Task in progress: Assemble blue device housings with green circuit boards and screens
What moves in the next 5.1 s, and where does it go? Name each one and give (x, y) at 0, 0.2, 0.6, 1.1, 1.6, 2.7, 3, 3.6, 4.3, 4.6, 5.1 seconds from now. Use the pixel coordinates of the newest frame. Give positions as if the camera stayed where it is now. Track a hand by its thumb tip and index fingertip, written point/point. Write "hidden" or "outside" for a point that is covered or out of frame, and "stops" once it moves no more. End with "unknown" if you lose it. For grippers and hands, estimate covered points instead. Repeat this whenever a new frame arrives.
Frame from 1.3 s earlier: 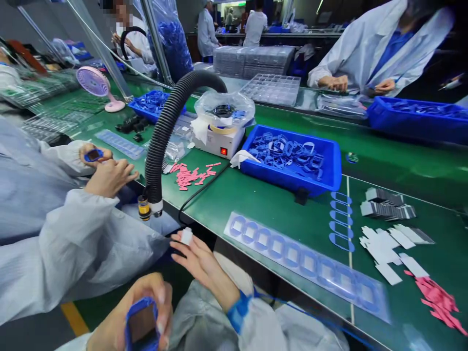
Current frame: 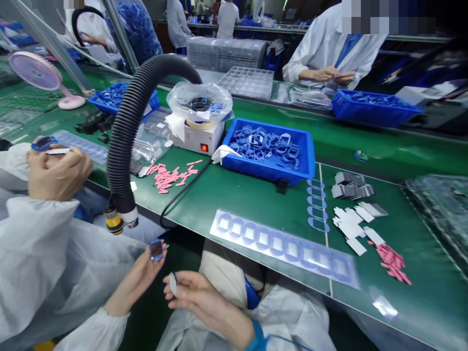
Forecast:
blue device housing with screen: (156, 251) (191, 268) (311, 299) (352, 300) (346, 298) (333, 306) (346, 307) (351, 311) (354, 312) (366, 320) (373, 324)
white backlight plate: (173, 284) (231, 287) (358, 297) (420, 330) (348, 307) (331, 302) (346, 305) (352, 310) (354, 310) (365, 317) (373, 323)
pink connector strip: hidden hidden hidden hidden hidden (405, 272) (404, 336) (370, 332) (367, 330) (376, 339) (392, 347)
left hand: (155, 249)/(159, 241) (186, 264)/(193, 256) (297, 296)/(301, 275) (344, 303)/(339, 275) (353, 316)/(339, 281) (326, 296)/(326, 286) (339, 299)/(337, 289) (346, 306)/(343, 291) (349, 308)/(345, 291) (357, 314)/(353, 294) (371, 324)/(366, 301)
right hand: (171, 287)/(166, 279) (243, 299)/(220, 275) (379, 301)/(339, 286) outside/(393, 315) (350, 326)/(351, 312) (425, 280)/(415, 279) (427, 331)/(421, 333) (401, 333)/(387, 337) (394, 332)/(387, 335) (397, 337)/(386, 334) (400, 349)/outside

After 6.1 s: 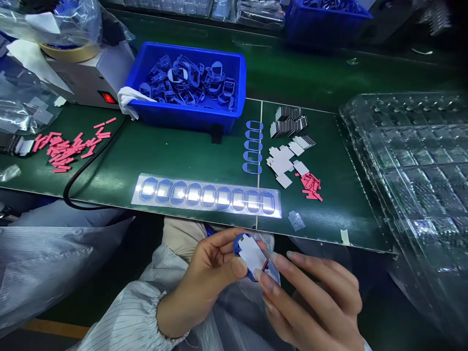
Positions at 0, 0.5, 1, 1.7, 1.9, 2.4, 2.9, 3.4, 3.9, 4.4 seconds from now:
blue device housing with screen: (252, 257) (250, 260) (253, 263) (248, 257) (244, 257) (236, 258) (248, 225) (232, 236) (249, 207) (256, 204)
white backlight plate: (252, 255) (253, 260) (255, 262) (246, 256) (243, 258) (232, 254) hidden hidden hidden hidden
pink connector strip: (265, 265) (266, 267) (270, 268) (257, 258) (255, 256) hidden hidden hidden hidden hidden
clear film strip of blue faceplates: (253, 145) (253, 145) (253, 145) (253, 145) (253, 145) (253, 145) (254, 143) (253, 175) (241, 128) (241, 128)
blue oval faceplate: (252, 168) (252, 168) (252, 168) (252, 168) (252, 168) (252, 168) (252, 166) (250, 200) (252, 210) hidden
left hand: (249, 267)/(253, 236) (252, 275)/(248, 239) (249, 281)/(245, 242) (241, 282)/(260, 263) (235, 271)/(255, 265) (225, 267)/(246, 262) (253, 221)/(255, 213) (232, 239)/(240, 227) (242, 198)/(253, 199) (258, 199)/(263, 190)
right hand: (265, 286)/(256, 283) (264, 283)/(265, 252) (262, 284)/(267, 250) (253, 267)/(260, 254) (249, 267)/(256, 259) (256, 260)/(258, 233) (278, 252)/(263, 228) (262, 210)/(260, 198) (263, 220)/(259, 202) (263, 212)/(260, 198)

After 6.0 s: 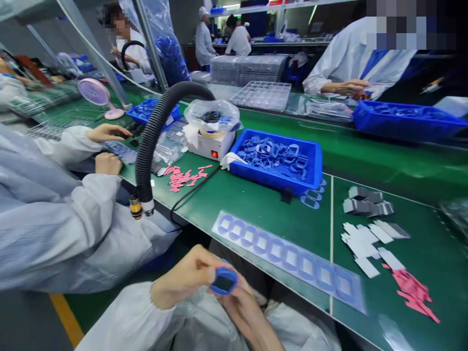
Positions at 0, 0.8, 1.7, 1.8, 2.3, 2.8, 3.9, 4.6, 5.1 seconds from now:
blue device housing with screen: (223, 282) (160, 233) (228, 268) (261, 273) (322, 280) (315, 274) (327, 280) (345, 316) (341, 317)
blue oval faceplate: hidden hidden (280, 283) (316, 293) (386, 318) hidden hidden hidden hidden
left hand: (218, 273)/(230, 276) (156, 232)/(160, 222) (227, 262)/(231, 256) (258, 266)/(263, 263) (312, 268)/(325, 270) (308, 266)/(312, 261) (317, 287)/(331, 273) (337, 312)/(352, 305) (358, 326)/(358, 317)
right hand: (225, 278)/(214, 271) (166, 228)/(161, 228) (291, 289)/(259, 272) (330, 297)/(291, 277) (405, 324)/(366, 295) (344, 310)/(349, 281) (323, 293)/(343, 267) (339, 312)/(335, 293) (347, 327)/(340, 315)

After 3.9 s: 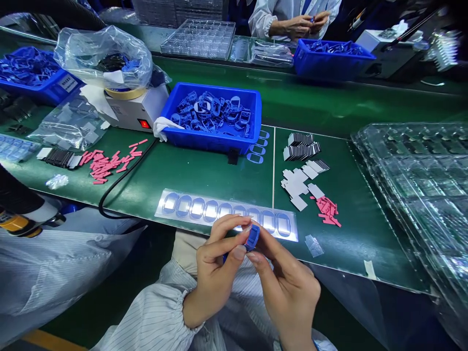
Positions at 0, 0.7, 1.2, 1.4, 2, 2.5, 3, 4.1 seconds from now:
blue device housing with screen: (252, 239) (265, 268) (262, 270) (265, 264) (269, 266) (266, 269) (261, 263) (269, 275)
left hand: (244, 249)/(253, 232) (254, 271)/(266, 260) (271, 278)/(273, 268) (257, 264)/(267, 259) (258, 266)/(269, 266) (258, 271)/(260, 266) (259, 264)/(252, 266) (266, 285)/(268, 269)
right hand: (252, 250)/(263, 223) (267, 260)/(260, 248) (272, 271)/(263, 267) (273, 265)/(261, 261) (269, 265)/(275, 249) (278, 269)/(272, 264) (269, 271)/(269, 260) (284, 271)/(274, 264)

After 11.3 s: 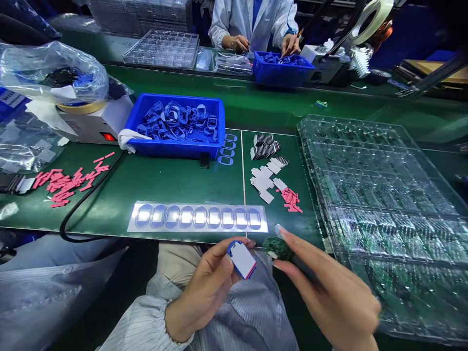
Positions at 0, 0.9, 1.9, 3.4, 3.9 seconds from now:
blue device housing with screen: (241, 259) (238, 265) (248, 263) (248, 139) (263, 105)
green circuit board: (278, 249) (242, 266) (246, 259) (246, 136) (263, 102)
left hand: (231, 254)/(243, 242) (249, 283)/(242, 252) (244, 266)/(254, 254) (196, 240)/(206, 233) unknown
right hand: (283, 261)/(286, 235) (256, 277)/(251, 256) (255, 266)/(252, 264) (252, 141)/(257, 136) (220, 153)/(227, 157)

